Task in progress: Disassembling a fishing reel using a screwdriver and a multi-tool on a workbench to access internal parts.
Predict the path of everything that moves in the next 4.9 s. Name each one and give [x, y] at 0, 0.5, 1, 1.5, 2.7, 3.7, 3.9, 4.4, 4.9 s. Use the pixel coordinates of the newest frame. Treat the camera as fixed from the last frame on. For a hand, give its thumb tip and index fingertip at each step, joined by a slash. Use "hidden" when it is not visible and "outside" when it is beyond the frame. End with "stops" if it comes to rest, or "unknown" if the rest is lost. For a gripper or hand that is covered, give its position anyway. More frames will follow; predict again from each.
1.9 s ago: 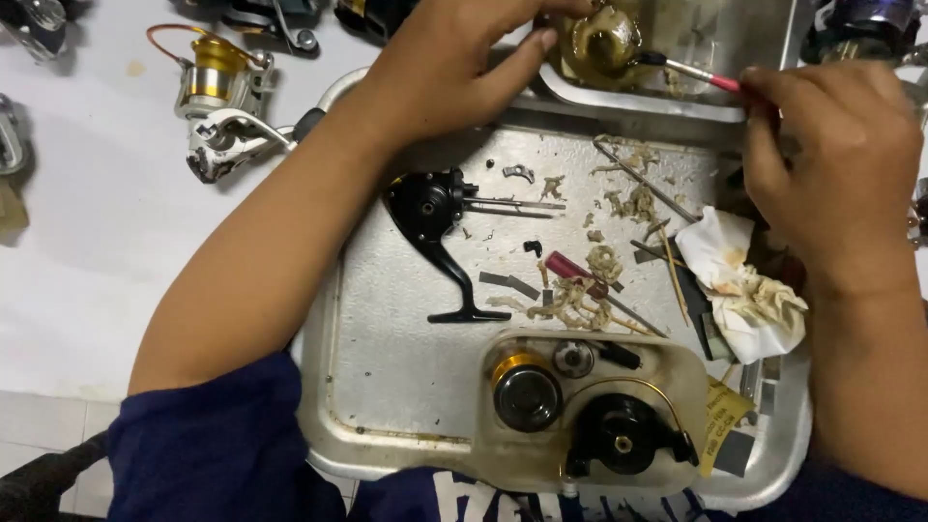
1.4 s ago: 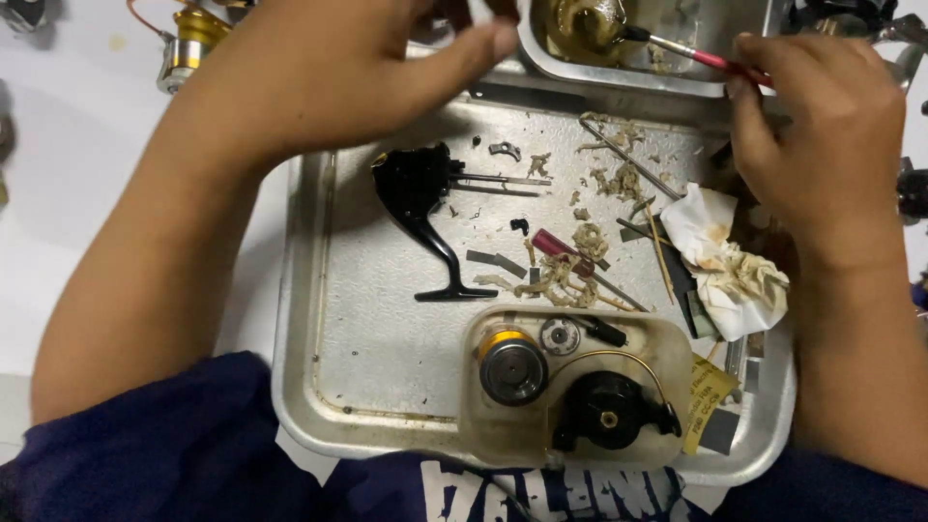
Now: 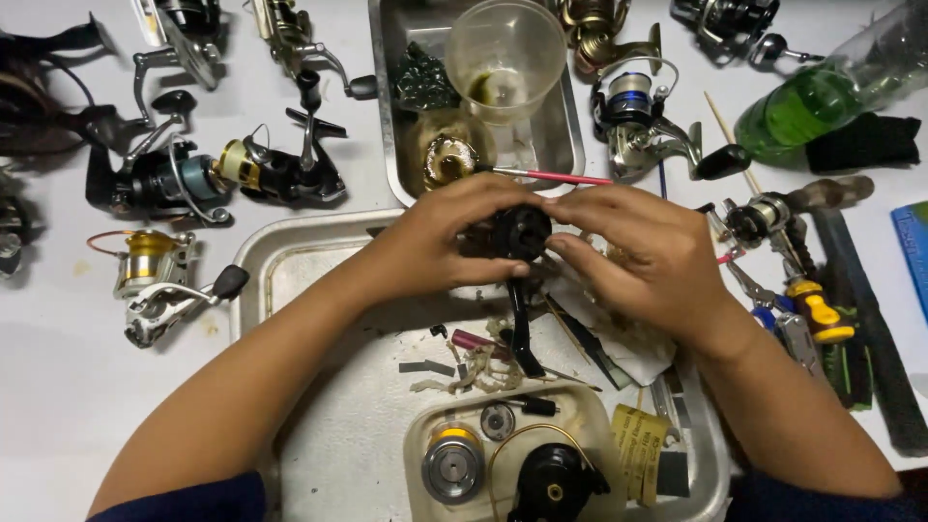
black fishing reel body: [515, 236] [510, 240] [505, 243] [505, 240] [461, 204] [373, 161] [363, 171] [365, 168] [368, 157]
stained white tissue: [631, 342] [631, 342] [631, 342] [631, 342] [631, 342] [631, 342] [605, 326] [656, 337] [606, 386]
left hand: [522, 277]/[545, 202] [513, 276]/[536, 207] [508, 277]/[531, 215] [511, 267]/[524, 209] [494, 223]/[459, 163] [351, 131]/[372, 117] [335, 134]/[371, 125] [340, 134]/[374, 132] [340, 133]/[356, 94]
right hand: [550, 242]/[546, 209] [549, 238]/[546, 212] [537, 245]/[537, 214] [543, 236]/[538, 219] [610, 229]/[567, 190] [618, 165]/[607, 141] [591, 281]/[585, 249] [666, 336]/[665, 314] [595, 295]/[597, 289]

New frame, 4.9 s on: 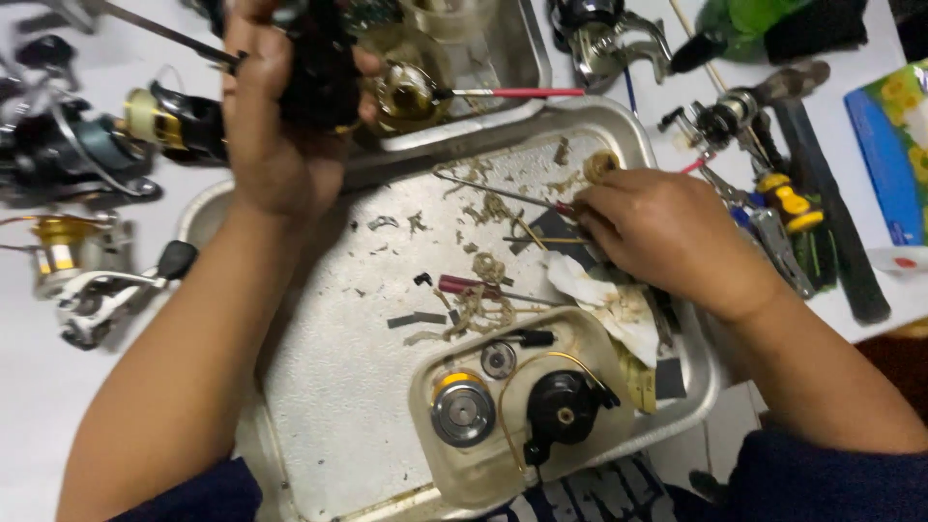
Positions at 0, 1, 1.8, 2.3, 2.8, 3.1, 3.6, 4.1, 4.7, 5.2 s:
black fishing reel body: [319, 75] [314, 70] [314, 81] [319, 88] [339, 100] [335, 101] [343, 95] [347, 112] stops
long red-handled screwdriver: [534, 200] [532, 115] [505, 131] [498, 146] [503, 148] [500, 148] [508, 151] [511, 156] [499, 165] [506, 149]
left hand: [279, 47]/outside [382, 112]/outside [386, 98]/outside [391, 110]/outside [415, 117]/outside [418, 126]/outside [411, 121]/outside [424, 133]/outside stops
right hand: [584, 214]/[584, 208] [579, 156]/[562, 107] [558, 165]/[535, 138] [566, 179]/[517, 149] [549, 187]/[506, 149] [552, 176]/[514, 146] [557, 173]/[510, 150] [559, 176]/[512, 154] [544, 192]/[499, 161] [554, 172]/[508, 150]

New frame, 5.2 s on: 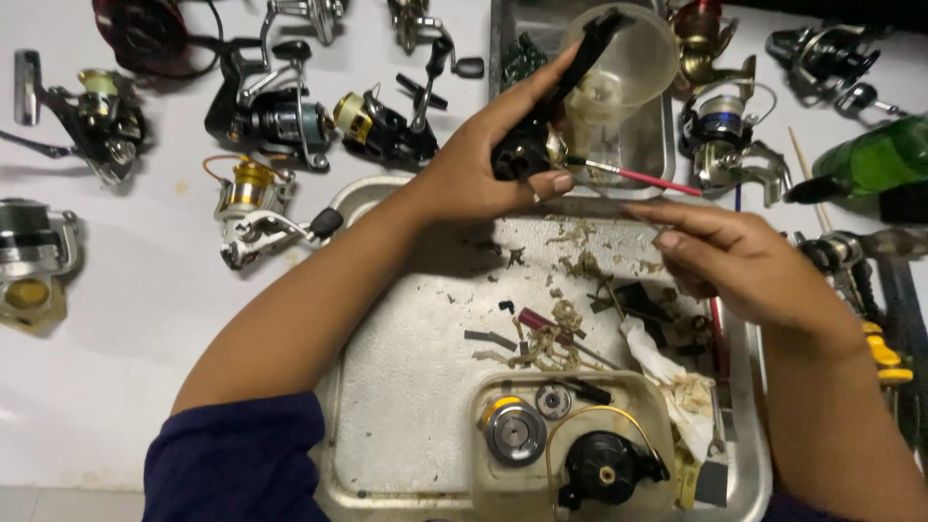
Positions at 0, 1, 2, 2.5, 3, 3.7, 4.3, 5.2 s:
black fishing reel body: [525, 149] [494, 188] [401, 168] [398, 166] [403, 169] [450, 229] [451, 231] [454, 241]
long red-handled screwdriver: [629, 215] [822, 202] [686, 257] [674, 294] [673, 299] [580, 288] [570, 285] [564, 291]
left hand: [574, 180]/[573, 49] [547, 241]/[519, 93] [352, 160]/[404, 100] [360, 147]/[403, 100] [395, 155]/[402, 93] [480, 261]/[466, 158] [483, 265]/[466, 159] [488, 283]/[470, 170]
right hand: [665, 246]/[625, 216] [851, 284]/[837, 228] [719, 290]/[706, 256] [709, 322]/[699, 304] [703, 329]/[696, 304] [634, 327]/[601, 286] [610, 327]/[576, 282] [614, 330]/[567, 280]

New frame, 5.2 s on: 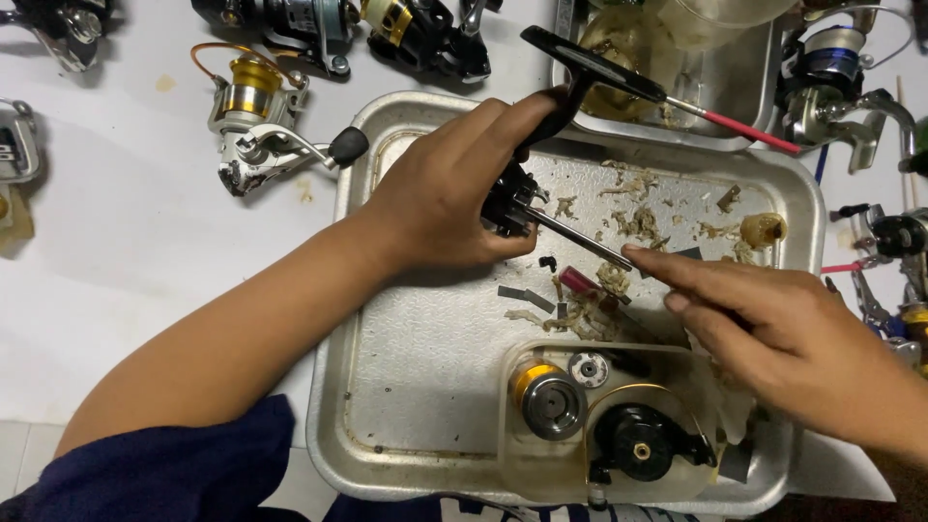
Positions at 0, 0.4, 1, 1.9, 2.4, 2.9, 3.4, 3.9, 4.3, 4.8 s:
black fishing reel body: [508, 191] [517, 205] [513, 206] [506, 176] [505, 181] [511, 193] [513, 196] [501, 163] stops
long red-handled screwdriver: [626, 261] [625, 267] [625, 264] [639, 240] [648, 247] [616, 248] [630, 262] [652, 220] [690, 216] [699, 220]
left hand: [535, 243]/[547, 103] [537, 259]/[557, 107] [534, 251]/[547, 104] [535, 217]/[531, 75] [536, 225]/[530, 76] [537, 242]/[542, 102] [535, 248]/[550, 114] [534, 207]/[518, 48] [536, 218]/[530, 66] [536, 219]/[522, 58]
right hand: [683, 314]/[631, 249] [673, 314]/[633, 259] [687, 302]/[627, 266] [676, 274]/[637, 225] [713, 232]/[621, 232] [672, 288]/[610, 243] [676, 287]/[618, 256] [702, 266]/[674, 219] [746, 237]/[732, 216] [755, 240]/[745, 212]

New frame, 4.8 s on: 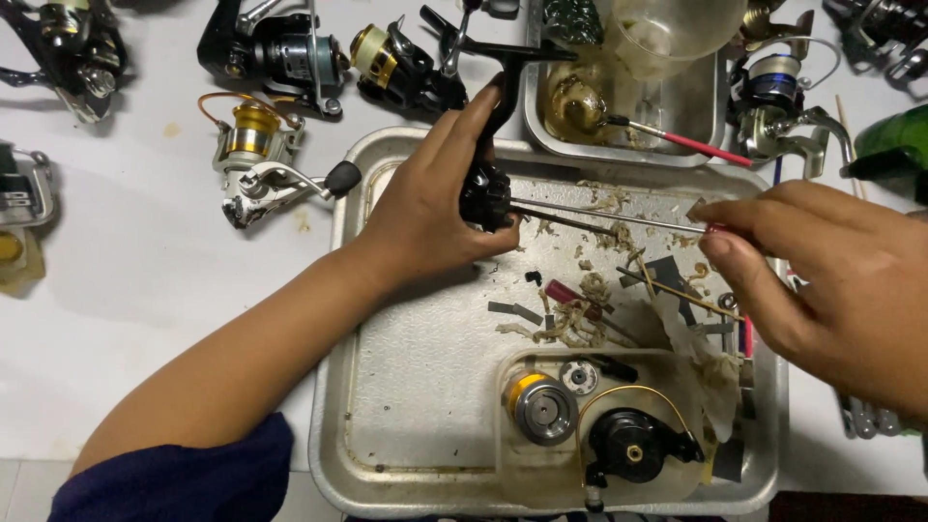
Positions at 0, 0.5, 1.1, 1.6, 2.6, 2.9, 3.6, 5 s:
black fishing reel body: [484, 190] [482, 192] [482, 193] [486, 196] [492, 195] [488, 191] [491, 191] [461, 154]
long red-handled screwdriver: [661, 225] [659, 222] [647, 225] [648, 229] [649, 234] [652, 234] [655, 233] [701, 218]
left hand: [519, 234]/[495, 92] [518, 228]/[491, 89] [519, 231]/[493, 93] [521, 236]/[499, 94] [525, 234]/[507, 98] [528, 226]/[505, 89] [524, 231]/[505, 85] [527, 204]/[430, 47]
right hand: [710, 239]/[701, 215] [720, 233]/[712, 220] [693, 248]/[696, 219] [681, 255]/[693, 223] [715, 257]/[697, 222] [691, 258]/[690, 227] [699, 252]/[685, 227] [763, 263]/[756, 231]

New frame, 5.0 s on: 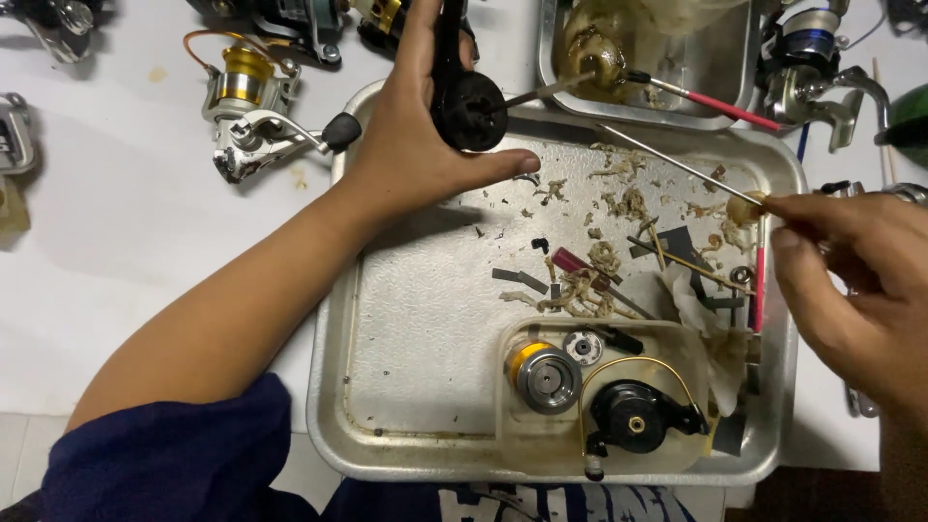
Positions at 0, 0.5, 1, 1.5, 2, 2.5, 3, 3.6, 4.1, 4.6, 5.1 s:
black fishing reel body: [467, 107] [471, 125] [476, 131] [478, 135] [491, 157] [486, 173] [486, 170] [480, 157] [439, 115] [511, 96] [513, 102]
long red-handled screwdriver: [719, 184] [661, 208] [654, 211] [653, 215] [656, 248] [619, 252] [616, 243] [615, 236] [820, 252] [739, 312] hidden
left hand: [535, 164]/outside [527, 157]/outside [530, 158]/outside [524, 169]/[475, 6] [490, 164]/[509, 35] [475, 176]/[503, 50] [478, 173]/[505, 53] [481, 152]/[492, 34] [467, 121]/outside [562, 111]/[539, 16] [558, 124]/outside
right hand: [783, 232]/[778, 198] [720, 240]/[697, 212] [706, 243]/[689, 214] [706, 240]/[687, 219] [695, 277]/[657, 240] [664, 293]/[630, 254] [673, 287]/[636, 250] [672, 266]/[634, 236] [873, 319]/[838, 257] [746, 365]/[750, 334] [597, 290]/[594, 282]

